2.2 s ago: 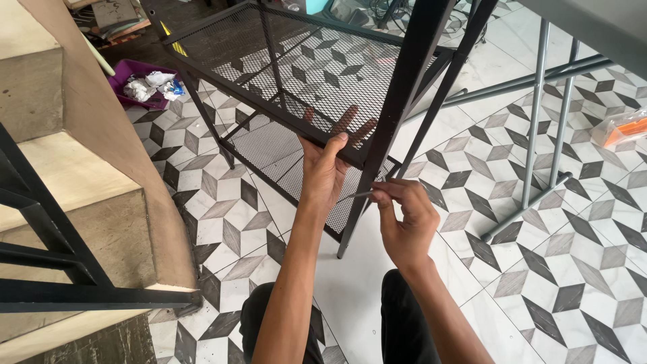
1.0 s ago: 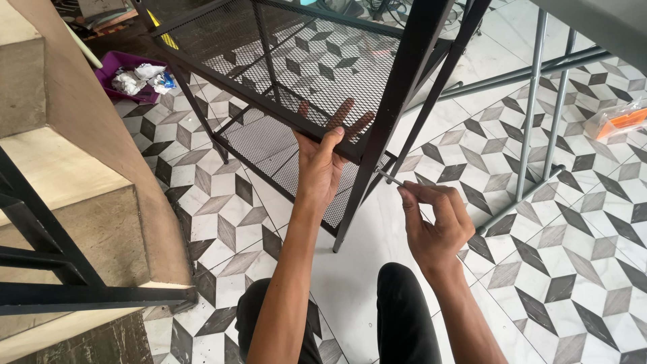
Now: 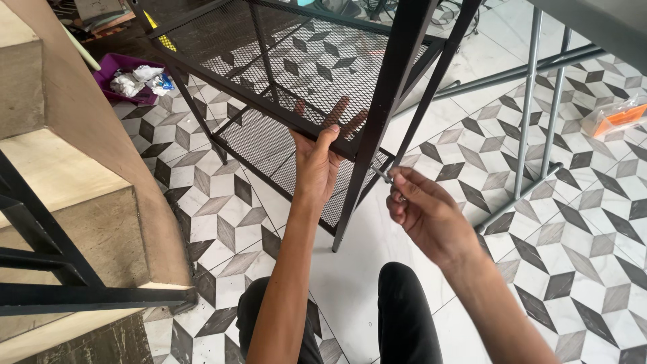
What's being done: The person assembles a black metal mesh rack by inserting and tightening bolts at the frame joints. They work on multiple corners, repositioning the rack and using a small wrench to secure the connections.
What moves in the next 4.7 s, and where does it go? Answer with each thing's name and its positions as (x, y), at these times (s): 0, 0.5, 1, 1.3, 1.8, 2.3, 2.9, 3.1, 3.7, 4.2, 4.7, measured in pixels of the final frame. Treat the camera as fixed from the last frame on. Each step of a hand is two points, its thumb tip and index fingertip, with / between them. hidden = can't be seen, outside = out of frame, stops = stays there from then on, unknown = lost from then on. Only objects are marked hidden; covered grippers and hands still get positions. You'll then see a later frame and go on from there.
right hand: (405, 179)/(394, 180) (395, 197)/(393, 195) (408, 185)/(406, 184) (399, 185)/(399, 180) (404, 181)/(397, 190) (393, 198)/(395, 190) (411, 185)/(408, 187) (403, 186)/(400, 197) (401, 206)/(405, 202) (423, 181)/(405, 193) (408, 186)/(406, 197)

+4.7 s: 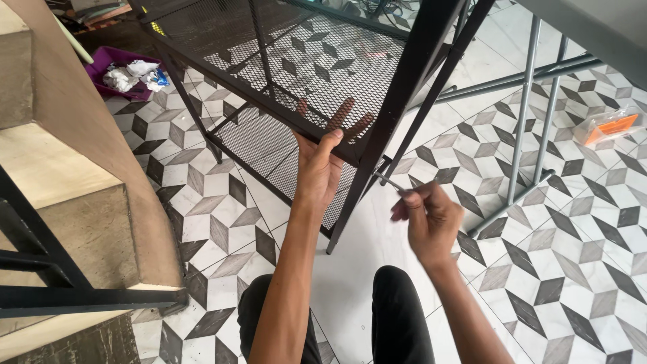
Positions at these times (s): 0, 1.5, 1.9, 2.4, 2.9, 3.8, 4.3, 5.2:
right hand: (409, 189)/(406, 200) (418, 191)/(418, 196) (408, 186)/(408, 187) (396, 206)/(401, 204) (419, 185)/(419, 177) (405, 197)/(402, 182) (393, 212)/(393, 201) (402, 197)/(385, 223)

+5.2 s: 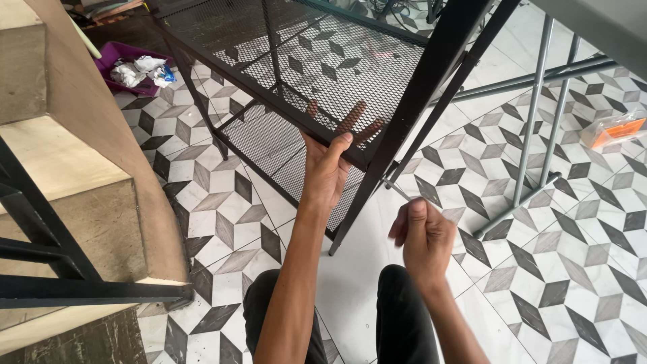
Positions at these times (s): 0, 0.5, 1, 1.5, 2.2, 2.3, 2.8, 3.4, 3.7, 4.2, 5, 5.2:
black metal mesh rack: (313, 73) (311, 74) (306, 76) (309, 69) (316, 74) (307, 76) (290, 108) (255, 103) (256, 60) stops
small silver hex wrench: (401, 192) (396, 192) (398, 187) (394, 183) (441, 149) (437, 146) (405, 125) (396, 147) (498, 94) outside hidden hidden
left hand: (350, 140)/(309, 110) (350, 139)/(316, 108) (344, 138)/(311, 109) (342, 129)/(312, 104) (347, 140)/(359, 156) (332, 140)/(343, 150) (215, 153)/(246, 166) (201, 230)/(215, 218) (367, 176)/(360, 188) outside outside outside
right hand: (418, 200)/(399, 226) (420, 208)/(408, 207) (428, 189)/(407, 197) (423, 191)/(409, 200) (467, 147)/(453, 155) (460, 141)/(447, 149) (427, 118)/(414, 127) (413, 130)/(397, 141) (533, 69)/(501, 96) outside outside outside

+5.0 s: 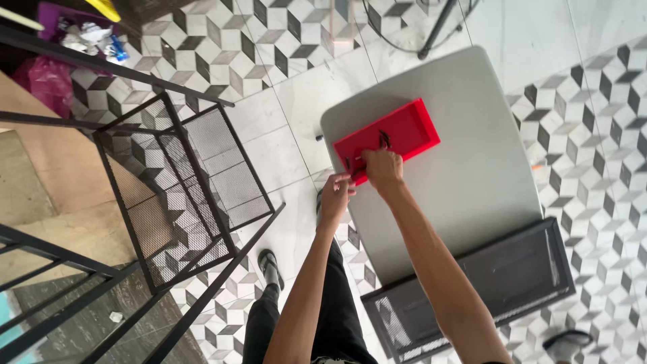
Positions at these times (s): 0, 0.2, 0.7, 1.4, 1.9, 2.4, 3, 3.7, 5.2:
black metal mesh rack: (167, 192) (167, 192) (167, 192) (165, 208) (151, 194) (132, 177) (123, 213) (103, 211) (129, 238)
left hand: (344, 183)/(347, 177) (326, 187)/(327, 183) (234, 273)/(222, 277) (190, 289)/(196, 285) (154, 295)/(157, 294) (35, 283)/(25, 286) outside (173, 250)/(178, 243) (224, 245)/(223, 231)
right hand: (370, 162)/(366, 161) (367, 161)/(362, 158) (230, 100)/(230, 119) outside outside (241, 31)/(226, 47) (208, 209)/(190, 215) (245, 180)/(239, 186) (244, 245)/(246, 244)

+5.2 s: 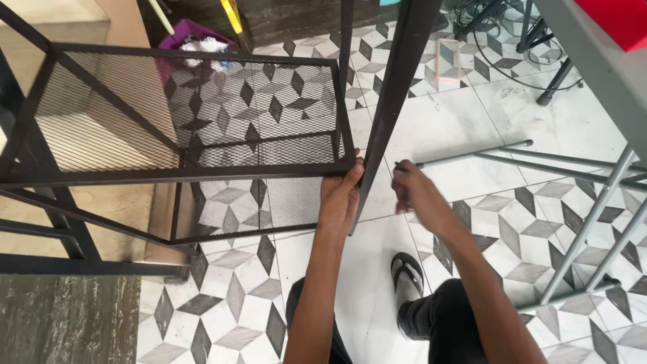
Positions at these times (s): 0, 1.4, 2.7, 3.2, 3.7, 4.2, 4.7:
black metal mesh rack: (197, 121) (226, 118) (204, 121) stops
left hand: (361, 167)/(357, 153) (364, 160)/(368, 154) (368, 157)/(369, 150) (368, 156)/(369, 150) (369, 158)/(376, 156) (370, 158)/(376, 156) (369, 156)/(369, 151)
right hand: (399, 176)/(398, 182) (399, 167)/(411, 161) (394, 159)/(398, 163) (393, 157)/(396, 163) (393, 162)/(396, 162) (398, 158)/(398, 162) (398, 158)/(396, 155)

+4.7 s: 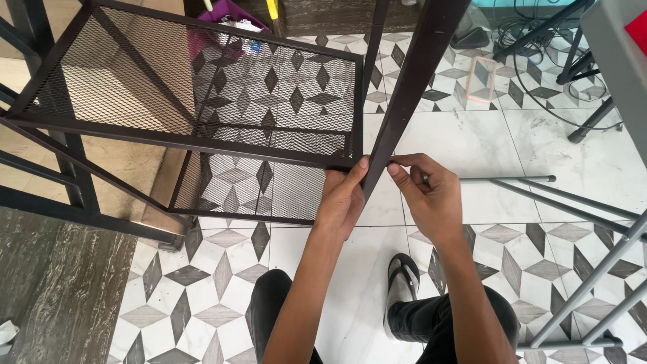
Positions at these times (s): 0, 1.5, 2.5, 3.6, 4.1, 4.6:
small black bolt: (389, 163) (390, 163) (392, 164) (396, 169) (405, 158) (392, 164)
left hand: (364, 159)/(368, 156) (364, 158)/(372, 155) (341, 160)/(374, 154) (354, 155)/(382, 161) (352, 153)/(375, 161) (352, 149)/(367, 160)
right hand: (393, 167)/(392, 164) (391, 165)/(393, 164) (392, 168)/(396, 164) (393, 168)/(394, 173) (399, 152)/(389, 164) (422, 166)/(414, 171)

